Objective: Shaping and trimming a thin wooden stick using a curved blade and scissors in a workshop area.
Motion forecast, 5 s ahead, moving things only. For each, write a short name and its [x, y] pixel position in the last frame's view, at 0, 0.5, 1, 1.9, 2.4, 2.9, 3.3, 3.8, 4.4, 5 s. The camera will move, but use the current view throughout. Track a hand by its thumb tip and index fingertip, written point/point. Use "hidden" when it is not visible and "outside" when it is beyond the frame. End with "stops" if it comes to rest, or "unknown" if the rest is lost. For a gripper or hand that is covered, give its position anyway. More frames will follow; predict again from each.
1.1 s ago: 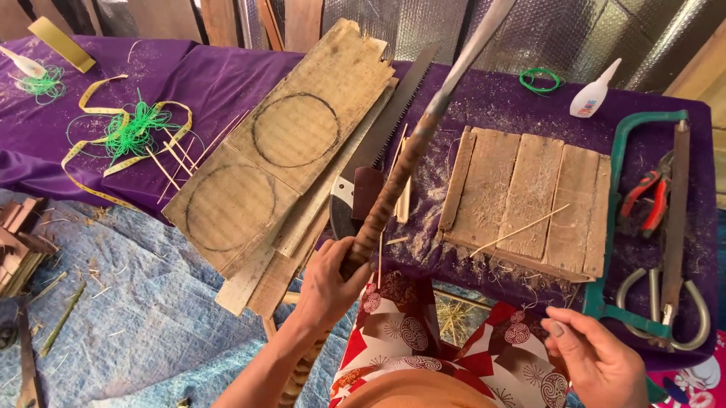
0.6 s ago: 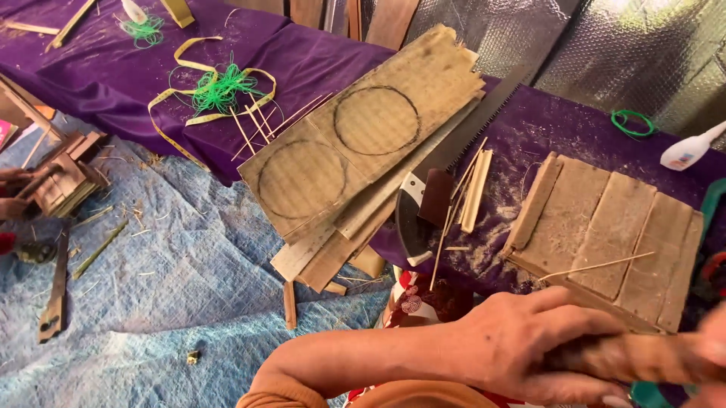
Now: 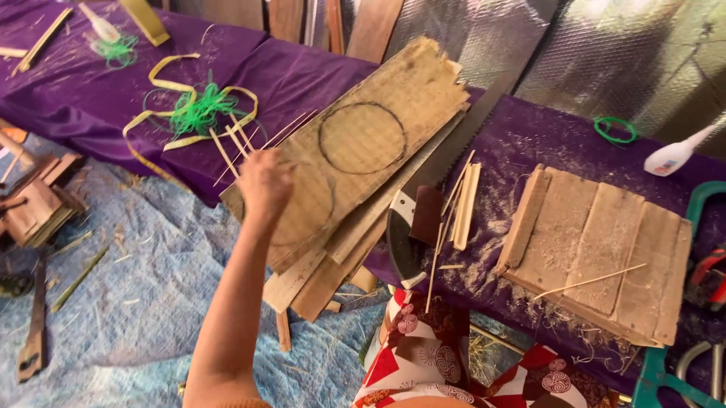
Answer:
curved blade with long wooden handle: hidden hidden hidden outside outside outside outside outside [676, 363] [666, 358]
wooden board with two drawn circles: [349, 154] [344, 158] [354, 151] outside outside outside outside outside outside outside
left hand: [288, 166]/[276, 151] [243, 206]/[242, 216] [220, 195]/[227, 195] [412, 200]/[428, 188] [470, 229]/[484, 217] [565, 261]/[591, 213] [595, 172]/[586, 147] [574, 107]/[561, 95] [589, 133]/[580, 117] [591, 129]/[584, 116]
right hand: [634, 281]/[625, 282] outside unknown

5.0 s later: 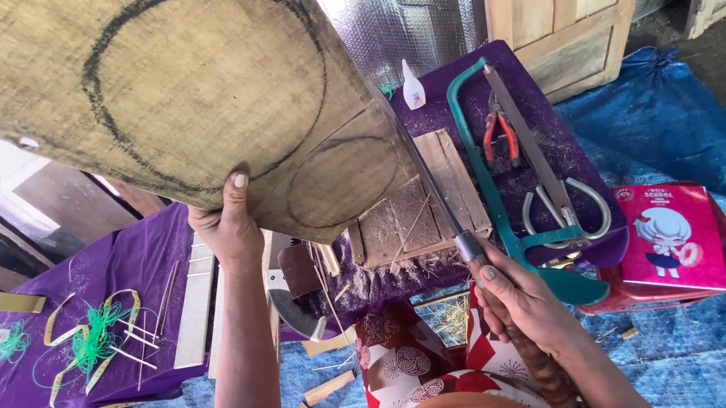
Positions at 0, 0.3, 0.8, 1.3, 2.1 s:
curved blade with long wooden handle: [470, 248] [470, 249] [501, 237] [549, 247] [523, 264]
wooden board with two drawn circles: [213, 102] [208, 99] [223, 99] [225, 102] [248, 241]
left hand: [241, 178]/[230, 174] [238, 181]/[228, 176] [263, 187]/[256, 187] [245, 198]/[240, 195] [187, 262]/[190, 237]
right hand: [485, 271]/[472, 234] [485, 276]/[474, 239] [518, 265]/[499, 219] [564, 276]/[545, 230] [543, 314]/[537, 246]

